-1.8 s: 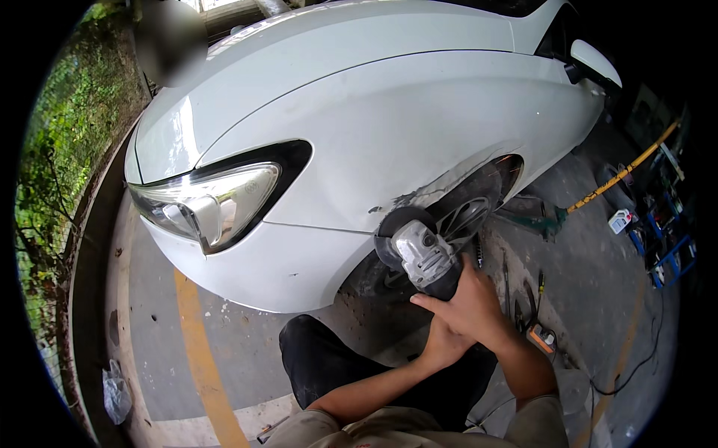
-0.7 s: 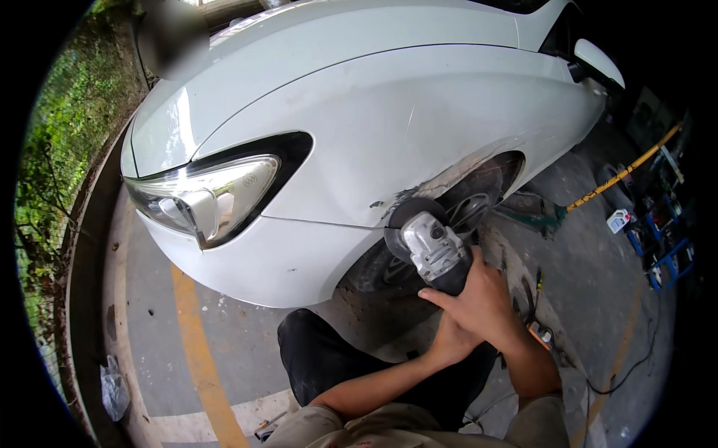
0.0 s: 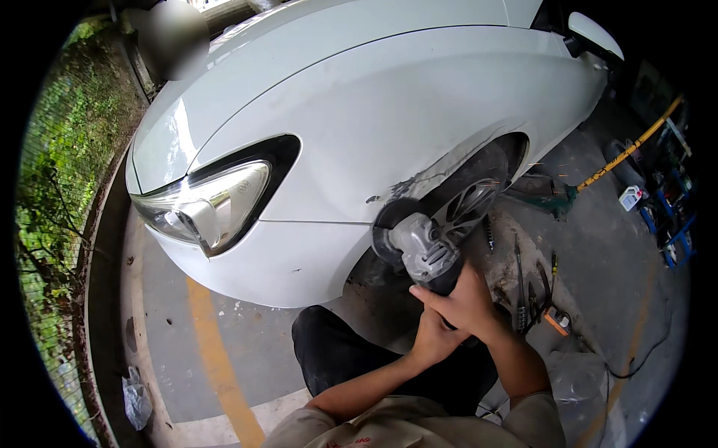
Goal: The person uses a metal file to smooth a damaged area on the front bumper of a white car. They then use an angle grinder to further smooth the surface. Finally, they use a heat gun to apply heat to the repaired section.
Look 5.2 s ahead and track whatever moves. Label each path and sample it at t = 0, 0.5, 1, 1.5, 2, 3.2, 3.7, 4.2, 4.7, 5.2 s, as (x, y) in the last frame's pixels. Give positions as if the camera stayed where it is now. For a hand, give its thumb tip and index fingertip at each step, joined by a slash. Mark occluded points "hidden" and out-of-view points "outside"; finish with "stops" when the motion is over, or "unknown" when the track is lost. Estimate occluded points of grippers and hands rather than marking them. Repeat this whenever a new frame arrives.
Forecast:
angle grinder: (430, 256) (420, 293) (404, 277) (406, 274) (414, 260) (416, 253) (417, 282) (402, 259) (450, 259) (487, 227)
left hand: (473, 324)/(461, 298) (464, 348)/(450, 320) (456, 335)/(439, 307) (455, 335)/(438, 305) (453, 326)/(440, 302) (459, 315)/(443, 283) (448, 337)/(436, 313) (446, 325)/(431, 299) (474, 328)/(451, 292) (516, 300)/(492, 263)
right hand: (416, 291)/(445, 257) (411, 323)/(426, 281) (401, 308)/(415, 274) (404, 303)/(416, 271) (409, 293)/(425, 256) (420, 278)/(433, 244) (413, 305)/(425, 275) (403, 289)/(418, 256) (443, 284)/(458, 260) (477, 254)/(496, 226)

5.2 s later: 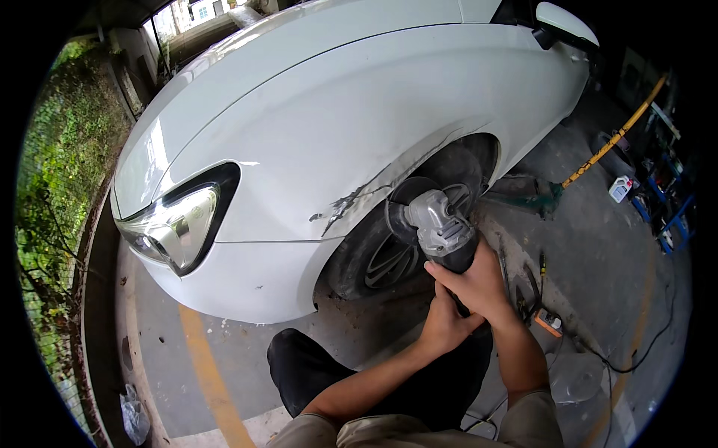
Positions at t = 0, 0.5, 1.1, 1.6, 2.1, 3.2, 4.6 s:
angle grinder: (445, 235) (445, 215) (451, 214) (464, 214) (424, 267) (299, 273) (355, 286)
left hand: (485, 309)/(457, 273) (490, 294)/(459, 256) (495, 292)/(465, 263) (504, 292)/(469, 265) (452, 340)/(411, 297) (355, 349)/(308, 302) (391, 366)/(345, 323)
right hand: (432, 265)/(454, 233) (436, 247)/(455, 215) (440, 246)/(452, 216) (452, 245)/(459, 218) (399, 308)/(404, 282) (277, 309)/(299, 275) (335, 325)/(342, 297)

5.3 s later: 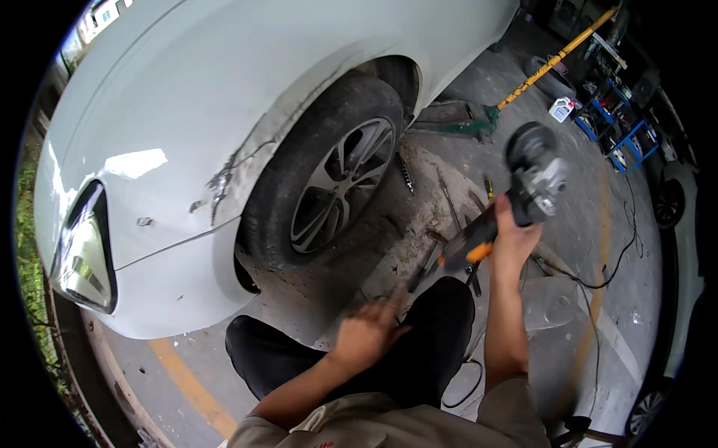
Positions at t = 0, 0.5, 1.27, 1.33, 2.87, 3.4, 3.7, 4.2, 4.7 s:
angle grinder: (518, 202) (447, 202) (429, 210) (469, 211) stops
left hand: (399, 328)/(397, 289) (316, 352)/(312, 344) (287, 371)/(284, 363) (283, 366)/(283, 359) unknown
right hand: (504, 199)/(517, 198) (437, 207)/(455, 208) (405, 250)/(422, 242) (402, 274)/(414, 268) outside outside outside unknown

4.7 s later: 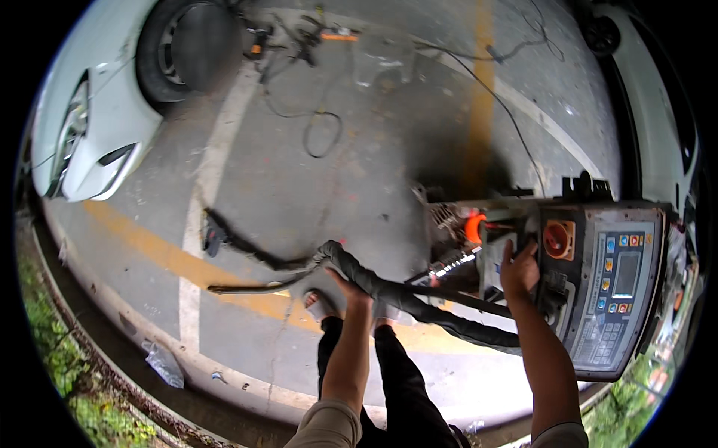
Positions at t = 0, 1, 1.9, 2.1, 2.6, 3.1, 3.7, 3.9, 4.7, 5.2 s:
welding machine on a wheeled cart: (572, 274) (542, 278) (562, 301) (562, 298) (536, 251) (538, 268) (529, 288) (528, 290) (547, 269) (573, 272)
wrapped welding cables with gun: (359, 278) (336, 324) (403, 309) (359, 316) (178, 359) (177, 408) (185, 389) (191, 375) (221, 391) (229, 403)
left hand: (326, 270)/(352, 260) (290, 298)/(318, 312) (389, 285)/(413, 280) (358, 295)/(365, 303) (157, 322)/(180, 324) (163, 390)/(186, 399) (161, 366)/(183, 378) (170, 350)/(192, 362) (206, 377)/(227, 382) (219, 401)/(243, 406)
right hand: (510, 243)/(529, 241) (444, 308)/(467, 312) (441, 317)/(460, 324) (452, 316)/(470, 326) (444, 299)/(464, 299) (446, 303)/(467, 306) (436, 325)/(463, 319) (437, 332)/(465, 322) (467, 299)/(485, 305) (483, 298)/(504, 300)

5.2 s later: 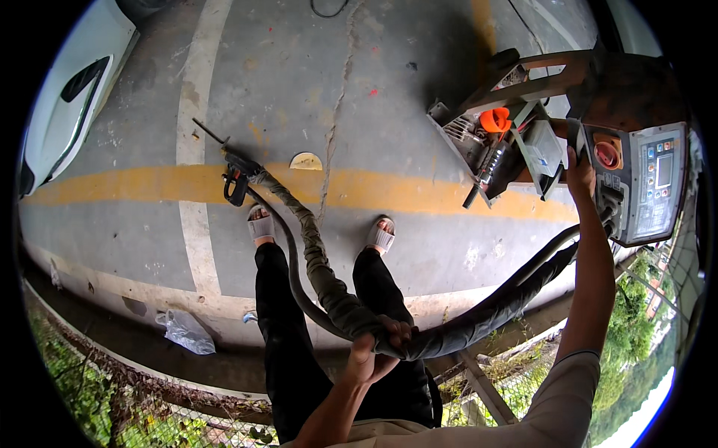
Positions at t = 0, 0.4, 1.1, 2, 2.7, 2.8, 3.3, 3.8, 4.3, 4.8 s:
welding machine on a wheeled cart: (600, 146) (599, 147) (620, 126) (619, 137) (616, 112) (607, 114) (590, 129) (593, 119) (585, 139) (633, 103)
wrapped welding cables with gun: (381, 336) (245, 382) (124, 368) (211, 406) (293, 420) (276, 422) hidden hidden hidden hidden
left hand: (357, 343)/(391, 332) (207, 387)/(260, 381) (100, 352)/(124, 357) (192, 406)/(217, 394) (282, 424)/(306, 414) (262, 422)/(287, 412) unknown
right hand: (567, 147)/(576, 153) (560, 132)/(573, 149) (531, 77)/(559, 101) (547, 122)/(571, 123) (544, 127)/(561, 148) (540, 144)/(564, 153) (497, 186)/(533, 193) (472, 175)/(497, 151) (415, 120)/(437, 121) outside

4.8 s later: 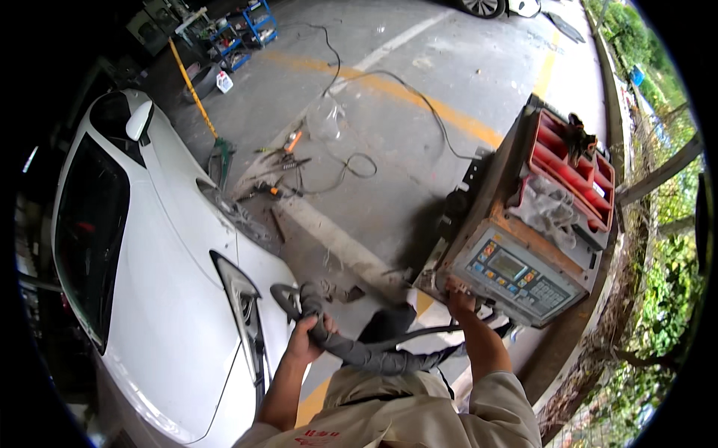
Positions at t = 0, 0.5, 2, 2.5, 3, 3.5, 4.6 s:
wrapped welding cables with gun: (328, 339) (314, 333) (360, 316) (365, 258) (343, 260) (330, 259) (357, 196)
left hand: (312, 317)/(325, 318) (307, 320)/(319, 323) (358, 308)/(370, 307) (373, 283)/(389, 289) (309, 244)/(335, 251) (315, 268)/(316, 267) (438, 294)/(468, 283)
right hand: (442, 292)/(449, 283) (447, 305)/(459, 295) (413, 288)/(423, 295) (340, 236)/(350, 243) (324, 267)/(337, 257) (290, 254)/(304, 233) (253, 158)/(259, 156)

